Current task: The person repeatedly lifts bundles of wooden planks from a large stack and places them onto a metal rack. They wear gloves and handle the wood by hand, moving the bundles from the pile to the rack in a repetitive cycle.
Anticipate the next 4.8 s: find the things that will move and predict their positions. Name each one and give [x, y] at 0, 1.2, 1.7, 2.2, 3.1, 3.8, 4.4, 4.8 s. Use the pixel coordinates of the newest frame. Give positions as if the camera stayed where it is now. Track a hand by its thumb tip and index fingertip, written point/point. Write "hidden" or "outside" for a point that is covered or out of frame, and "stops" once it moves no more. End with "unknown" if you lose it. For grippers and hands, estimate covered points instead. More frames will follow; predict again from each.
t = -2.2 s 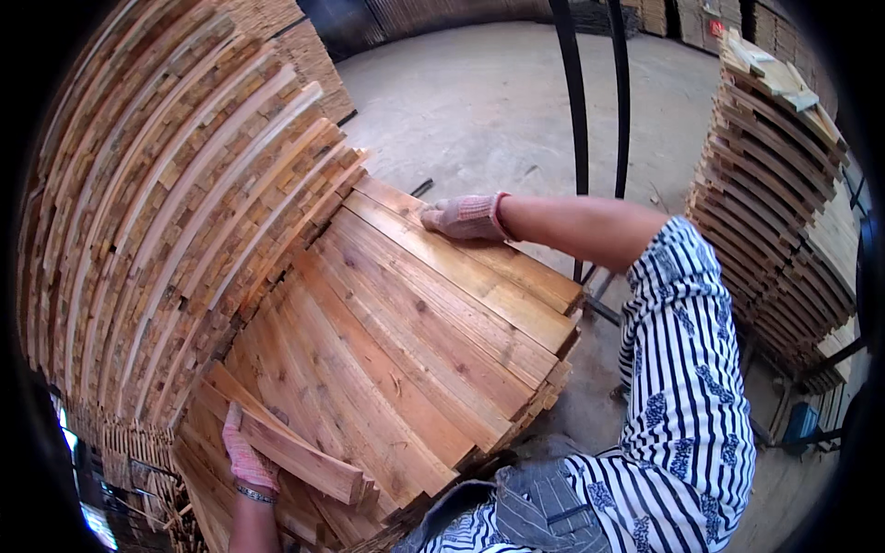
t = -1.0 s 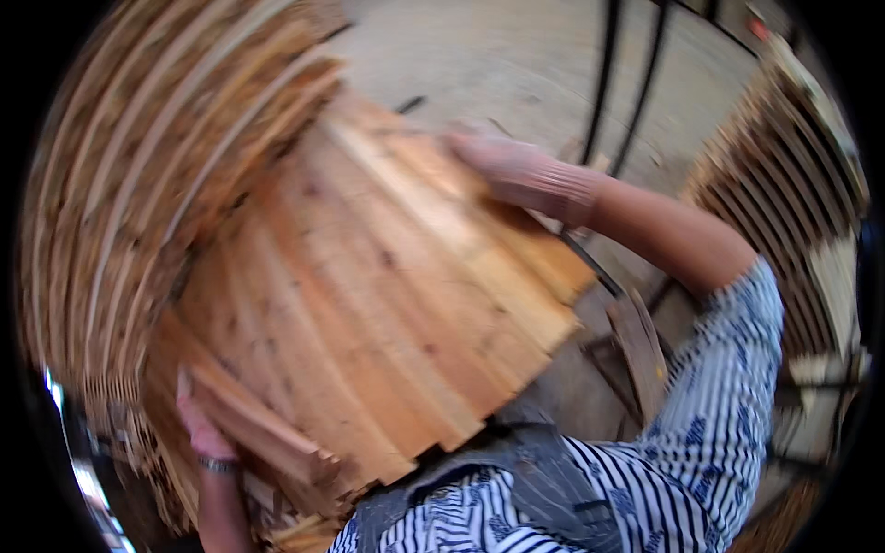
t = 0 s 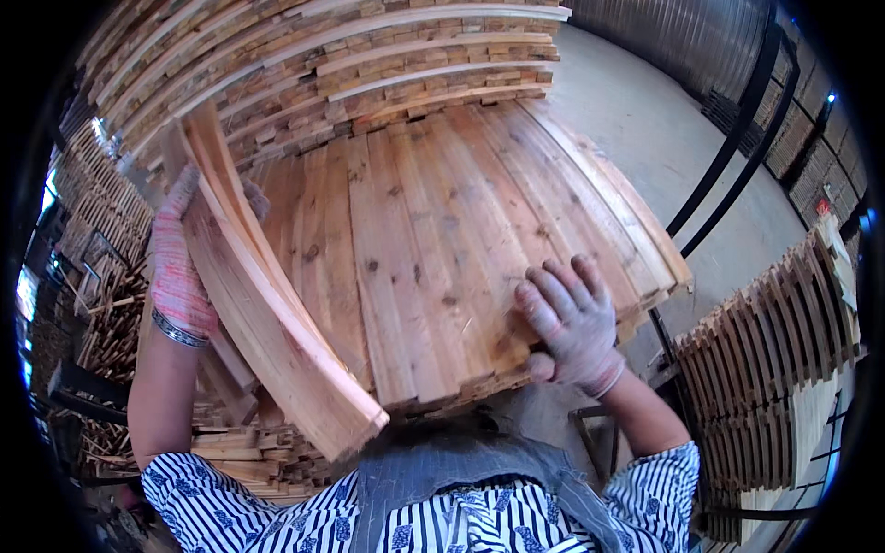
small bundle of flat wooden planks: [263, 297] [220, 352] [217, 356] [219, 348] [214, 329] [239, 361] [220, 359] [235, 324]
bundle of narrow wooden slats: hidden [225, 288] [224, 295] [228, 291] [222, 270] [249, 261] [242, 232] [294, 235]
bundle of narrow wooden slats: hidden [263, 255] [244, 283] [231, 283] [208, 271] [212, 252] [204, 230] [253, 218]
left hand: [194, 166]/[236, 181] [144, 339]/[170, 324] [147, 341]/[164, 327] [151, 336]/[165, 323] [154, 334]/[166, 334] [168, 379]/[179, 368] [149, 369]/[156, 355] [144, 377]/[161, 347]
right hand: [523, 365]/[529, 292] [256, 274]/[262, 233] [209, 294]/[222, 280] [192, 316]/[193, 259] [211, 305]/[192, 243] [220, 293]/[202, 238] [225, 264]/[211, 216] [267, 255]/[257, 216]

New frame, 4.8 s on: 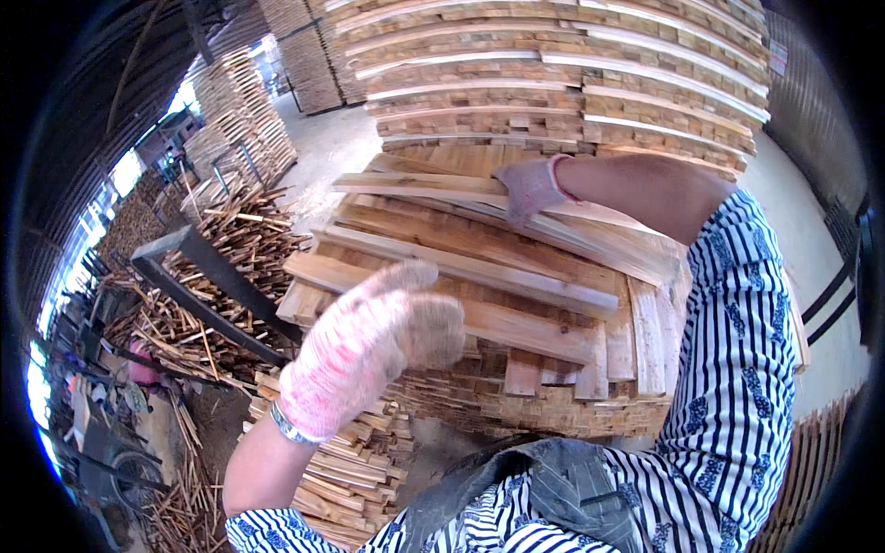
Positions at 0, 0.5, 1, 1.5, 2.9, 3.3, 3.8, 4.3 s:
bundle of narrow wooden slats: [532, 224] [523, 208] [511, 88] outside [505, 157] [512, 157] [471, 165] [442, 157]
bundle of narrow wooden slats: [498, 192] [521, 186] [542, 78] [566, 9] [632, 196] [658, 184] [622, 180] [652, 178]
left hand: [398, 296]/[422, 272] [471, 159]/[472, 174] outside [528, 2]/outside [497, 161]/[506, 142] [475, 163]/[492, 140] [460, 170]/[474, 144] [343, 192]/[327, 200]
right hand: [508, 231]/[495, 192] [528, 214]/[508, 179] [512, 27]/[498, 18] [567, 41]/[561, 31] [667, 212]/[657, 189] [678, 202]/[663, 181] [649, 182]/[643, 173] [679, 185]/[672, 146]

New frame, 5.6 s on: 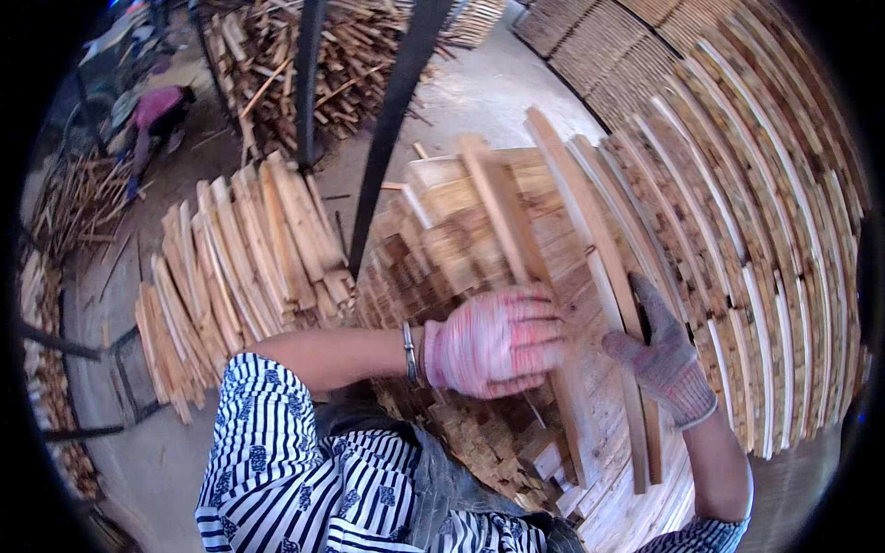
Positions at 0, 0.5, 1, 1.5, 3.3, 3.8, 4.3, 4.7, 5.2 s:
small bundle of flat wooden planks: [608, 283] [567, 269] [579, 290] [576, 301] [541, 322] [545, 312] [543, 324] [541, 315] [540, 278]
pale wooden plank: [256, 242] [256, 242] [237, 246] [213, 261] [645, 501] [643, 502] [656, 497] [622, 508] [629, 534]
left hand: [538, 384]/[562, 356] [338, 390]/[337, 376] [259, 269]/[247, 272] [221, 257]/[222, 261] [536, 363]/[580, 320] [544, 359]/[579, 336] [535, 334]/[581, 311] [515, 316]/[569, 294] [531, 467]/[601, 433]
right hand: [605, 338]/[633, 279] [577, 335]/[606, 254] [605, 372]/[625, 306] [598, 365]/[627, 319] [620, 535]/[643, 516] [628, 532]/[656, 494] [650, 539]/[672, 503] [622, 552]/[645, 518] outside

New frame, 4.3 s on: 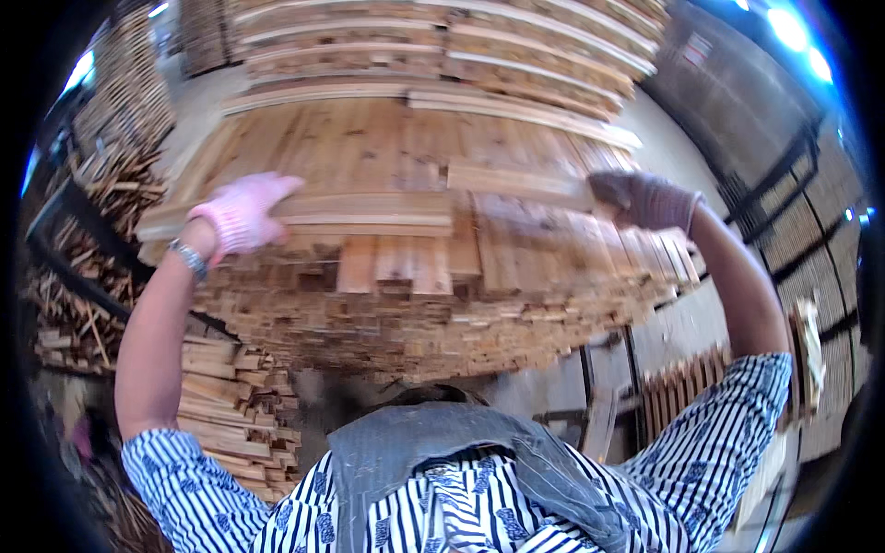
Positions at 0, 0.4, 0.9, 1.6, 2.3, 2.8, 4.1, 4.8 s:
small bundle of flat wooden planks: [307, 217] [307, 214] [275, 200] [275, 200] [275, 200] hidden hidden hidden
pale wooden plank: [560, 191] [548, 233] [596, 240] [596, 240] [596, 240] hidden hidden hidden
large bundle of wooden planks: [195, 377] [195, 377] [195, 377] [195, 377] [195, 377] [200, 368] [195, 399] [197, 419]
left hand: [280, 235]/[293, 183] [262, 243]/[279, 187] [368, 304]/[366, 221] [430, 418]/[431, 387] [246, 440]/[257, 432] [234, 401]/[246, 423] [225, 442]/[236, 441] [222, 451]/[236, 450]
right hand: [619, 222]/[592, 178] [614, 257]/[589, 215] [509, 340]/[516, 316] [447, 420]/[439, 392] [219, 389]/[235, 386] [228, 340]/[238, 331] [207, 396]/[218, 388] [203, 424]/[214, 400]

